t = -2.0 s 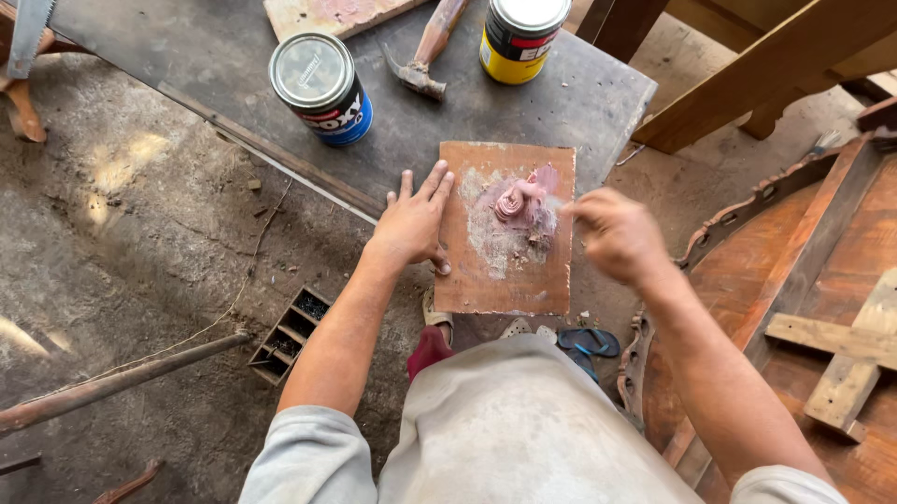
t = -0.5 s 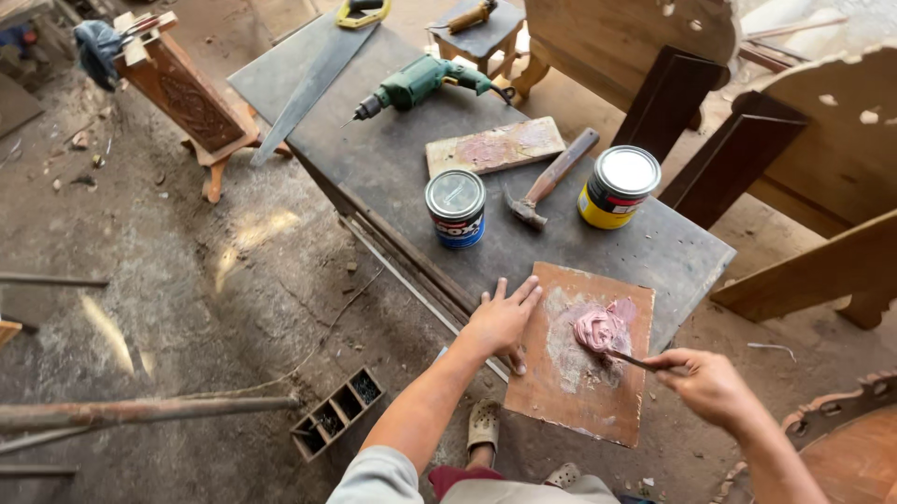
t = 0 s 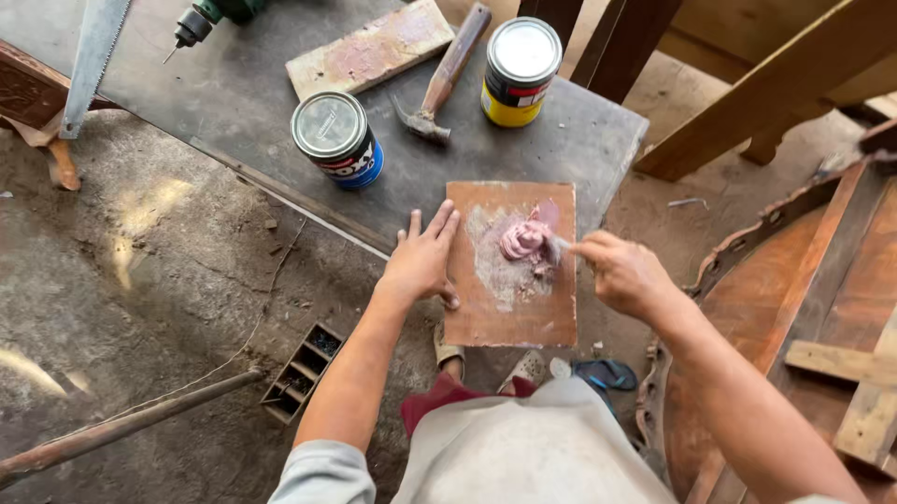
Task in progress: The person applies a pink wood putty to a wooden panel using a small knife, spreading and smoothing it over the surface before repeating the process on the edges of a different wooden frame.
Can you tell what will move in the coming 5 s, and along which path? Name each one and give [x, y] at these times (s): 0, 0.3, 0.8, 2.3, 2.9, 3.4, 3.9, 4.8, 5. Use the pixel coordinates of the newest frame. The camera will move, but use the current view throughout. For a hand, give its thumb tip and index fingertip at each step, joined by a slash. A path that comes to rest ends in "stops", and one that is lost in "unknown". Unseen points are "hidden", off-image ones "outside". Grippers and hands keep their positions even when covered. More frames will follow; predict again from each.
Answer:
small putty knife: [561, 246] [566, 213] [571, 232] [561, 245] [567, 273] [551, 272] [556, 257] [546, 252] [544, 230]
left hand: [451, 309]/[454, 212] [451, 311]/[454, 213] [453, 312]/[454, 212] [453, 309]/[457, 214] [454, 296]/[456, 222] [449, 309]/[453, 218] [453, 309]/[458, 217] [452, 310]/[458, 229] [452, 313]/[456, 231]
right hand: [598, 267]/[573, 248] [592, 226]/[578, 214] [594, 246]/[583, 230] [586, 270]/[577, 267] [585, 273]/[577, 268] [567, 284]/[562, 271] [576, 265]/[562, 259] [573, 253]/[556, 245] [580, 241]/[564, 237]

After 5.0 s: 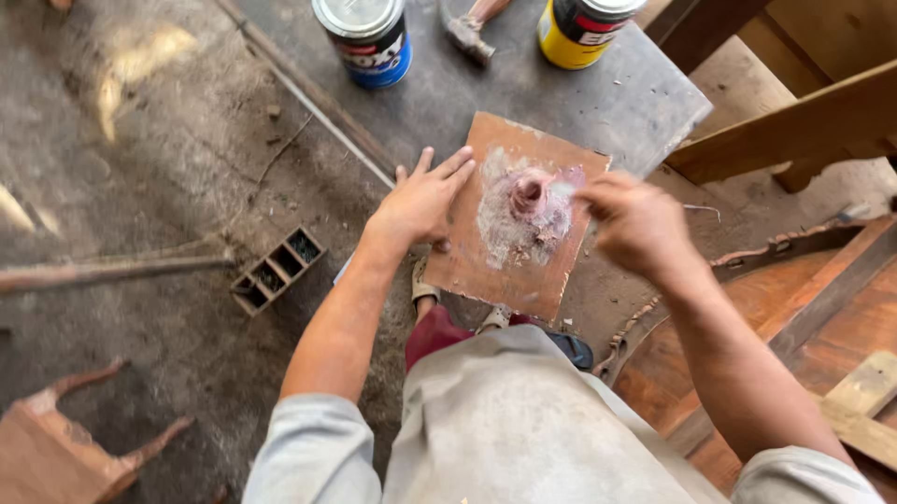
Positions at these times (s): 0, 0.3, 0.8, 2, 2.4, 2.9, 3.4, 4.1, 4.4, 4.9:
brown mixing board with pink putty: [516, 216] [516, 220] [516, 225] [517, 221] [516, 229] [515, 236] [517, 228] stops
small putty knife: [568, 192] [564, 205] [583, 214] [574, 215] [568, 235] [572, 226] [588, 198] [586, 191] [597, 198] [565, 239]
right hand: [602, 215]/[586, 206] [596, 214]/[584, 199] [597, 229]/[579, 221] [599, 230]/[592, 214] [593, 246]/[582, 237] [608, 243]/[597, 228] [606, 223]/[592, 217] [621, 219]/[605, 203] [612, 223]/[601, 215] [591, 255]/[572, 240]

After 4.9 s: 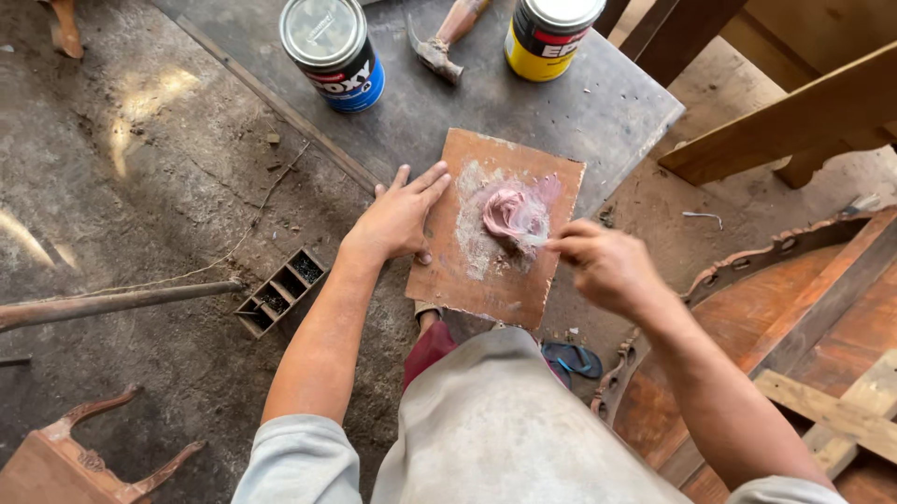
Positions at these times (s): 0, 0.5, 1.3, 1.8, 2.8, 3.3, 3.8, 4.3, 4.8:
small putty knife: [537, 241] [537, 225] [532, 235] [531, 217] [539, 243] [567, 208] [538, 215] [548, 204] [560, 212]
right hand: [563, 255]/[543, 242] [556, 245]/[547, 234] [554, 237]/[529, 231] [573, 226]/[551, 220] [571, 250]/[547, 240] [587, 224]/[580, 210] [559, 224]/[553, 209] [583, 210]/[571, 202] [582, 236]/[562, 232]

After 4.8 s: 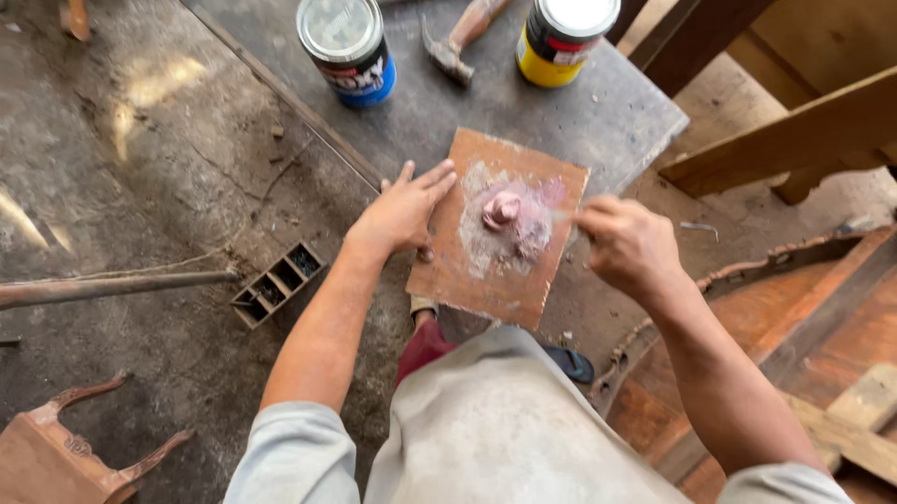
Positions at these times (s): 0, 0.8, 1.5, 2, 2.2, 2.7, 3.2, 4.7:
small putty knife: [563, 216] [543, 219] [581, 212] [508, 357] [510, 346] [500, 372] [498, 358] [493, 332]
right hand: [584, 240]/[565, 235] [571, 240]/[557, 225] [630, 249]/[600, 227] [498, 386]/[516, 363] [495, 367]/[517, 350] [483, 392]/[504, 375] [484, 385]/[503, 368] [479, 358]/[494, 343]

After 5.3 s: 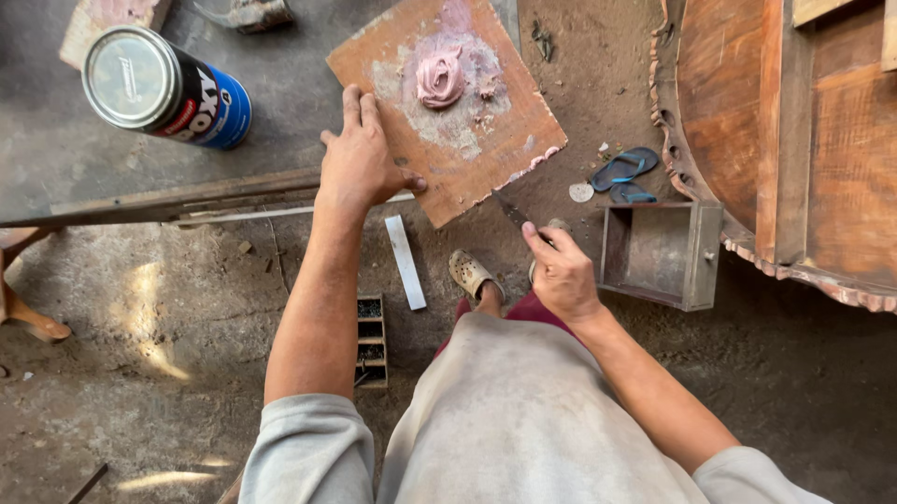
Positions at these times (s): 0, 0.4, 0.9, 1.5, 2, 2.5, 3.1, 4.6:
small putty knife: [514, 216] [500, 205] [580, 176] [572, 190] [540, 215] [555, 215] [554, 204] [502, 19]
left hand: [423, 191]/[360, 96] [419, 190]/[355, 95] [421, 188]/[358, 93] [422, 190]/[355, 90] [422, 191]/[356, 95] [422, 187]/[354, 101] [421, 184]/[347, 122] [419, 189]/[365, 135]
right hand: [540, 247]/[524, 222] [522, 222]/[515, 209] [603, 196]/[600, 175] [586, 209]/[583, 189] [556, 233]/[553, 213] [577, 241]/[572, 217] [581, 232]/[573, 209] [553, 10]/[524, 12]

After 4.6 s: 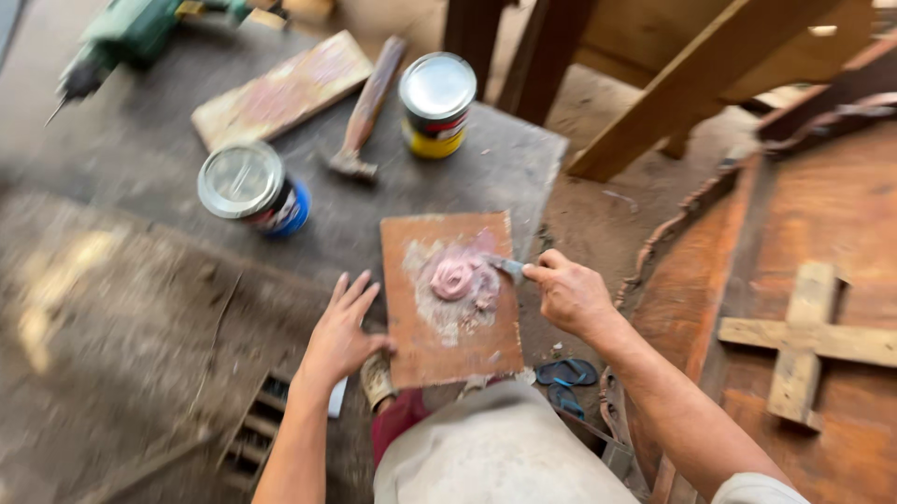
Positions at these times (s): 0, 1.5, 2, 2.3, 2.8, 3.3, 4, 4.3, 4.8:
brown mixing board with pink putty: [451, 297] [426, 306] [426, 306] [426, 306] [426, 306] [430, 305] [400, 316] [389, 319] [384, 316]
small putty knife: [510, 266] [518, 369] [467, 322] [453, 319] [478, 352] [541, 418] [532, 405] [524, 404] [505, 419]
right hand: [545, 281]/[527, 270] [524, 402]/[530, 389] [475, 352]/[480, 341] [461, 347]/[466, 334] [485, 389]/[491, 373] [544, 456]/[554, 446] [535, 446]/[544, 433] [528, 444]/[538, 431] [507, 464]/[516, 448]

